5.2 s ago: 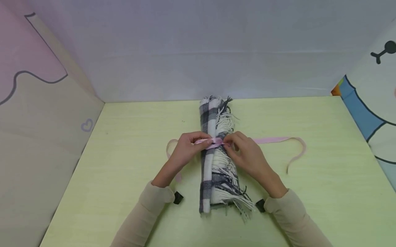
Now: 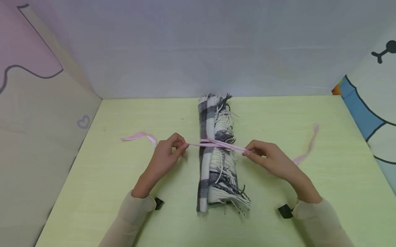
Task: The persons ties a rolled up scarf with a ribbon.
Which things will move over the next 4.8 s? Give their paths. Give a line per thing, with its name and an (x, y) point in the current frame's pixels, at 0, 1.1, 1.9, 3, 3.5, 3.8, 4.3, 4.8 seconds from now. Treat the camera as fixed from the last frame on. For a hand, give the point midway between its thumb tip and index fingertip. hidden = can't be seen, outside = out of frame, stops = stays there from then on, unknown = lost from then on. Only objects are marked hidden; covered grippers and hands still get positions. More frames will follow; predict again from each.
left hand: (187, 146) (196, 162) (196, 154) (189, 153) (189, 161) (189, 159) (184, 163) (169, 164)
right hand: (243, 155) (246, 146) (238, 152) (248, 147) (239, 149) (235, 156) (252, 152) (259, 156)

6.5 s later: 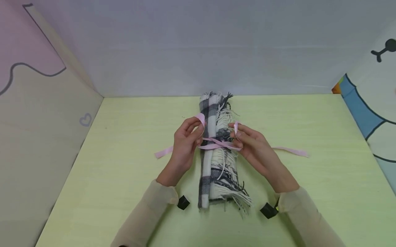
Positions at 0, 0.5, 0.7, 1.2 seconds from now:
pink satin ribbon: (218, 143) (221, 136) stops
left hand: (201, 124) (218, 131) (222, 134) (219, 130)
right hand: (232, 129) (223, 137) (222, 138) (225, 128)

